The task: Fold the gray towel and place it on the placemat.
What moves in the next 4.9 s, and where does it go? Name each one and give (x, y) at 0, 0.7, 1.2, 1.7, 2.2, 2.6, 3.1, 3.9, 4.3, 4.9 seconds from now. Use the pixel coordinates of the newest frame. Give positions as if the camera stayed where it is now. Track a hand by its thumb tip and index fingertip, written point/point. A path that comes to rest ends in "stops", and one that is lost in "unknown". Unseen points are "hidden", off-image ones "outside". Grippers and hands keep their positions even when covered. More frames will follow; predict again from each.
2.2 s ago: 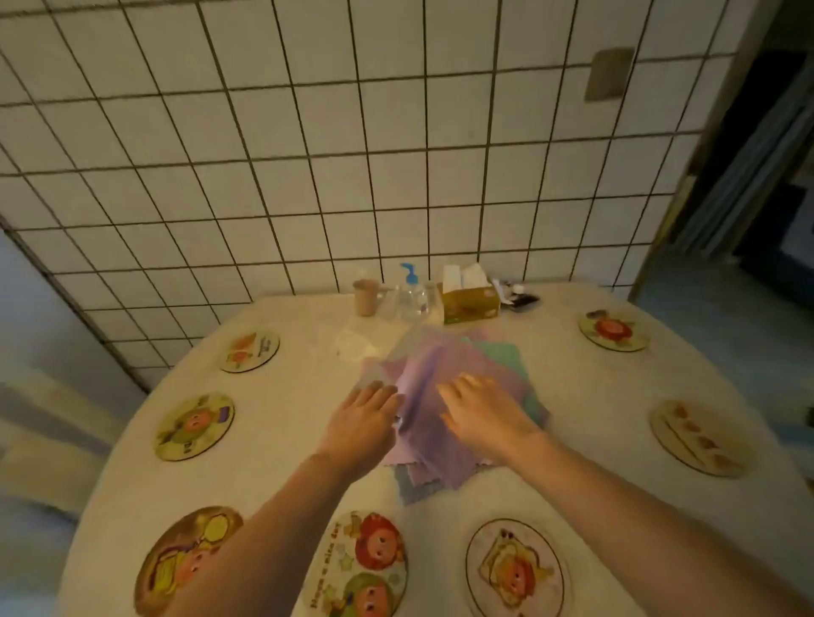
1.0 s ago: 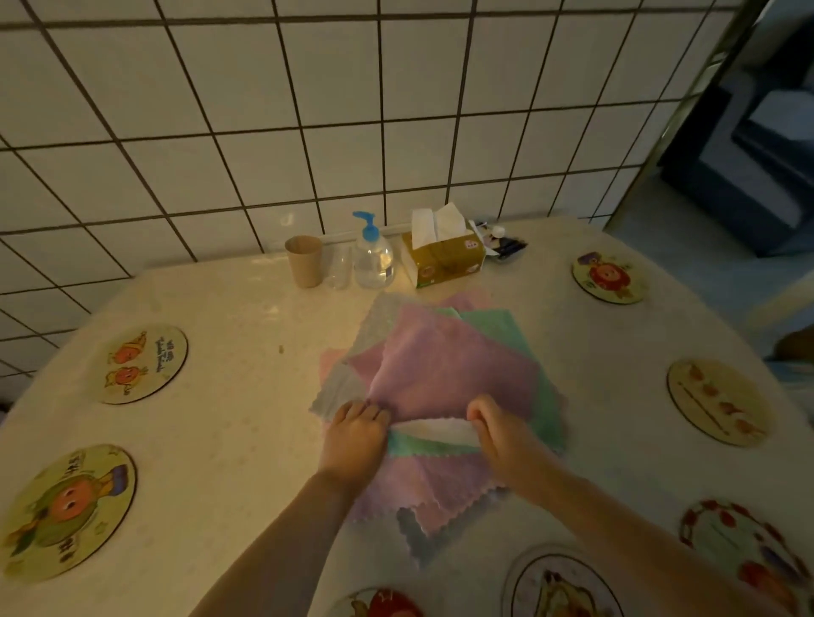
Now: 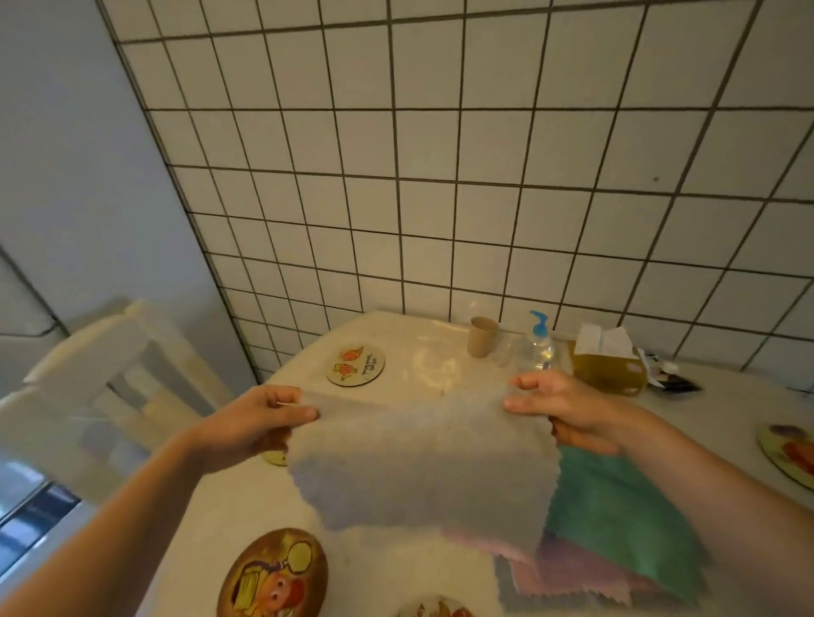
purple and gray towel: (426, 464) (342, 519) (346, 495) (340, 483) (341, 482) (338, 458) (349, 447) stops
left hand: (317, 418)/(310, 425) (278, 455)/(274, 459) (291, 420)/(293, 420) (311, 544)/(316, 530) (286, 573)/(303, 565) (272, 475)/(274, 470) (295, 423)/(292, 428) (293, 421)/(287, 421) (346, 510)/(360, 483) (302, 499)/(307, 478)
right hand: (499, 411)/(493, 406) (412, 449)/(414, 444) (416, 417)/(414, 418) (382, 536)/(387, 538) (401, 567)/(400, 565) (408, 463)/(403, 458) (410, 420)/(409, 417) (417, 413)/(419, 415) (393, 489)/(381, 476) (415, 502)/(393, 480)

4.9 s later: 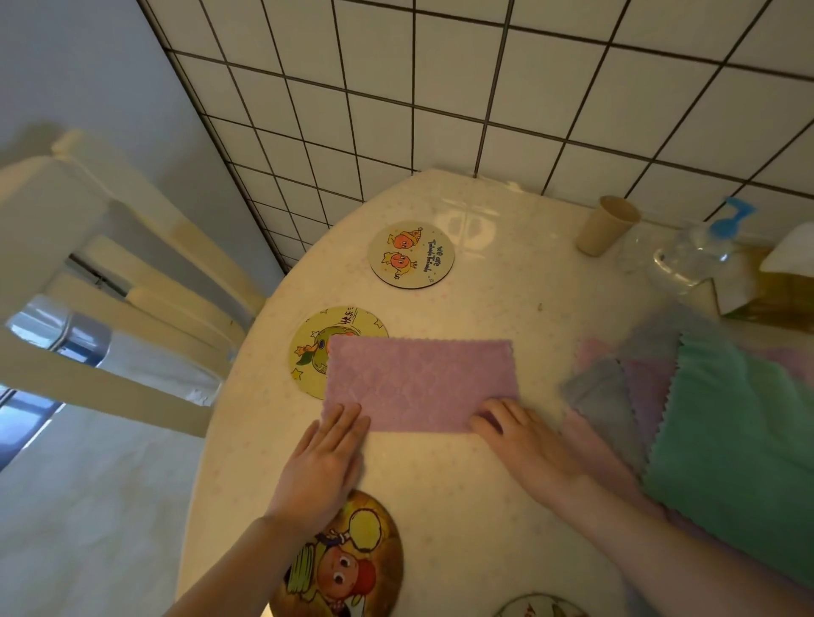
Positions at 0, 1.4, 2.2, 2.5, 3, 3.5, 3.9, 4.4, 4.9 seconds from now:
purple and gray towel: (422, 384) (437, 502) (404, 464) (403, 465) (409, 466) (413, 470) (376, 389) (404, 242) (413, 252)
left hand: (362, 455)/(363, 419) (444, 599)/(444, 543) (367, 483)/(370, 498) (372, 491)/(362, 502) (368, 474)/(338, 428) (368, 477)/(351, 457) (350, 372)/(354, 345) (366, 230)/(367, 231) (379, 229)/(372, 227)
right hand: (514, 465)/(483, 434) (518, 520)/(469, 506) (448, 448)/(470, 456) (446, 451)/(461, 458) (421, 406)/(402, 380) (415, 414)/(400, 396) (416, 376)/(424, 364) (438, 246)/(435, 247) (447, 258)/(456, 261)

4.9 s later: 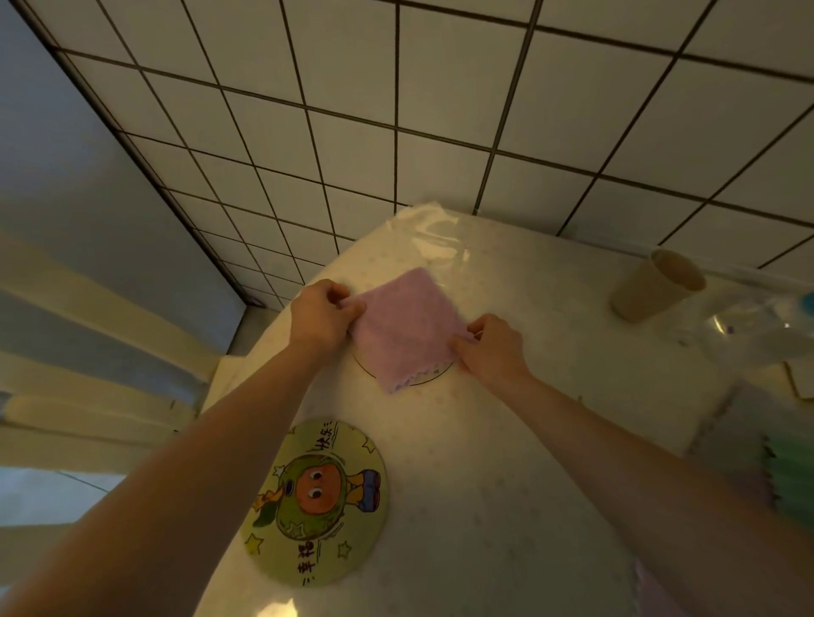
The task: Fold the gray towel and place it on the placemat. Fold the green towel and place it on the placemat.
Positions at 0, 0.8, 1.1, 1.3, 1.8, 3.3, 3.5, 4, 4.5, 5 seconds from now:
green and pink towel: (792, 477) (792, 477) (792, 477) (774, 532) (750, 519) outside outside (435, 592) (441, 586) (446, 564)
left hand: (360, 300)/(349, 297) (551, 516)/(551, 488) outside outside outside outside outside (328, 571)/(334, 569) outside outside
right hand: (453, 338)/(464, 339) (741, 611)/(732, 593) outside outside outside outside outside (578, 544)/(565, 534) outside outside

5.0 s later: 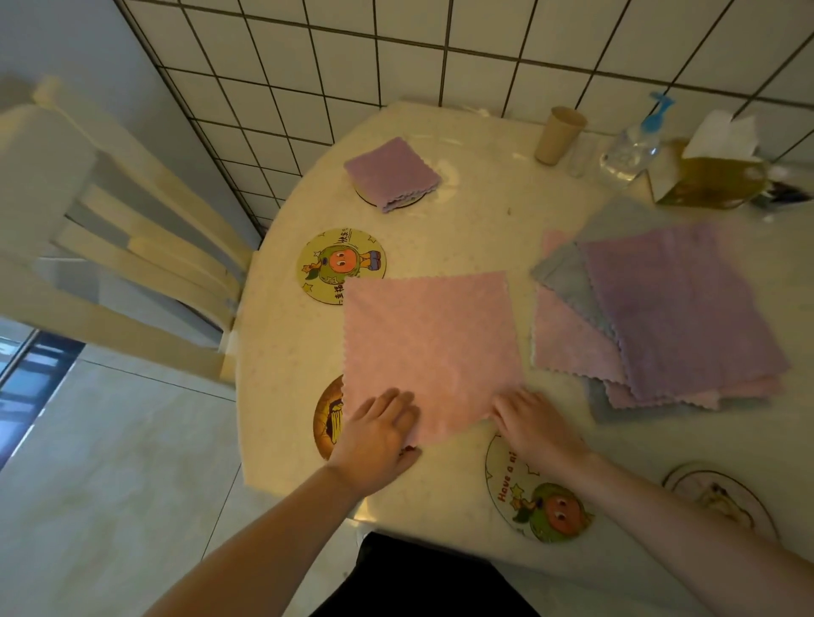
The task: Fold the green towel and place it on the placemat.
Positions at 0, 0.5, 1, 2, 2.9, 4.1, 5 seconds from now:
green and pink towel: (432, 354) (433, 338) (430, 313) (431, 301) (430, 312) (412, 370) (412, 363)
left hand: (417, 455)/(413, 418) (364, 393)/(377, 390) (355, 295)/(345, 303) (429, 356)/(431, 335) (432, 373)/(421, 337) (390, 391)/(403, 393) (397, 395)/(376, 399)
right hand: (495, 417)/(500, 421) (521, 382)/(509, 378) (509, 281)/(504, 274) (497, 343)/(479, 326) (521, 363)/(492, 347) (455, 378)/(456, 380) (426, 321)/(416, 303)

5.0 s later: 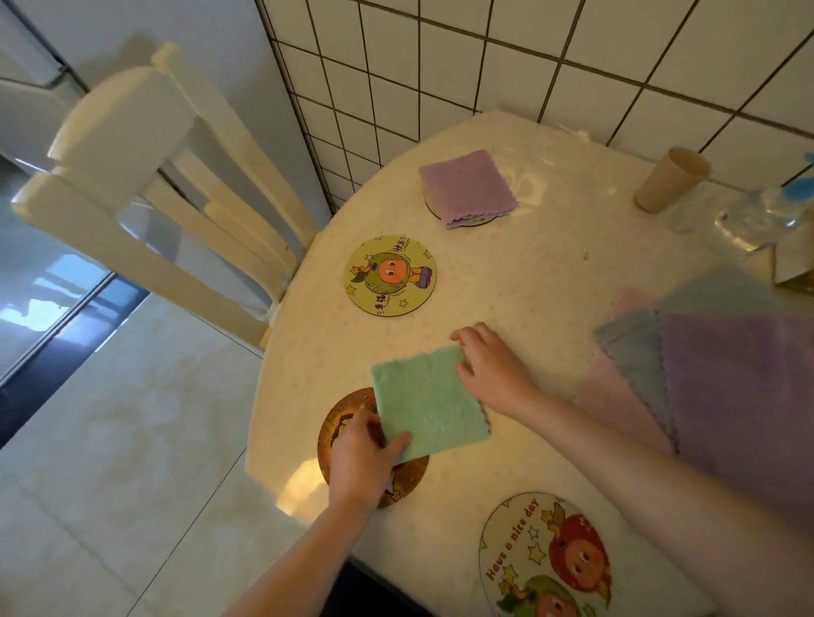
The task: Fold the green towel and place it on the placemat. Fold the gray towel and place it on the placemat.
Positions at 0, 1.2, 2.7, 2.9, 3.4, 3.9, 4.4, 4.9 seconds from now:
green and pink towel: (430, 401) (382, 275) (390, 271) stops
purple and gray towel: (744, 401) (744, 401) (744, 401) (744, 401) (742, 415) (776, 391) (780, 343) (512, 390)
left hand: (405, 430)/(384, 427) (344, 255)/(336, 250) (586, 408)/(597, 388) (645, 472)/(690, 451) (662, 464)/(688, 443) (705, 390)/(717, 372) (720, 259)/(739, 254) (406, 429)/(410, 410)
right hand: (458, 358)/(453, 335) (425, 288)/(423, 285) (669, 497)/(688, 492) (667, 555)/(702, 536) (670, 532)/(699, 523) outside outside (641, 537)/(655, 561)

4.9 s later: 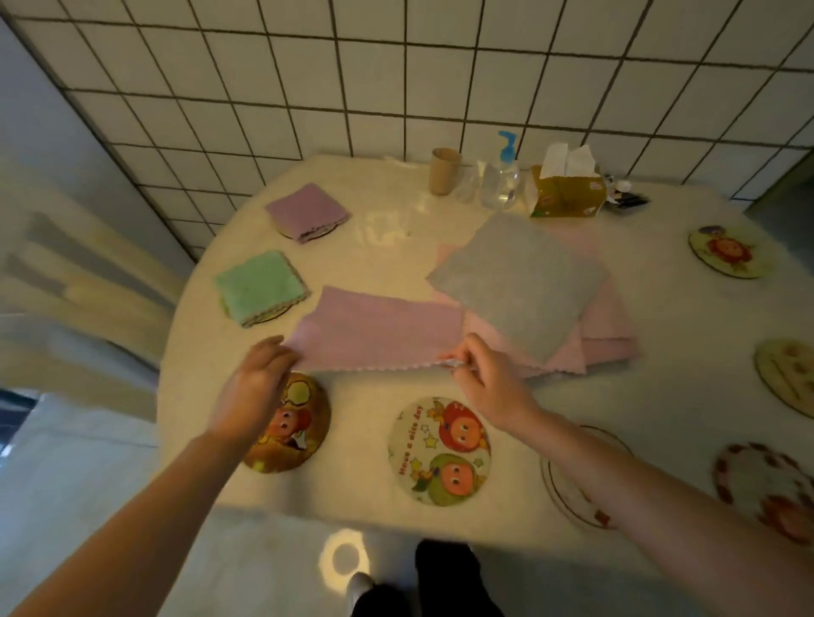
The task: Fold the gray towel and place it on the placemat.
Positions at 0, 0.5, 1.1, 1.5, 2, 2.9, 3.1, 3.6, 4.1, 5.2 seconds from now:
purple and gray towel: (378, 333) (380, 422) (382, 414) (382, 417) (387, 411) (392, 395) (390, 393) (381, 431) (380, 437) (358, 422)
left hand: (289, 371)/(293, 363) (268, 509)/(280, 505) (305, 360)/(300, 367) (308, 353)/(302, 362) (293, 347)/(295, 347) (296, 463)/(302, 436) (306, 458)/(307, 427) (403, 497)/(394, 467) (413, 497)/(397, 461) (326, 439)/(326, 455)
right hand: (456, 362)/(465, 370) (458, 504)/(465, 514) (460, 373)/(462, 371) (459, 366)/(463, 368) (461, 362)/(466, 362) (453, 486)/(420, 442) (449, 469)/(421, 441) (442, 520)/(409, 501) (451, 413)/(411, 421) (361, 384)/(372, 371)

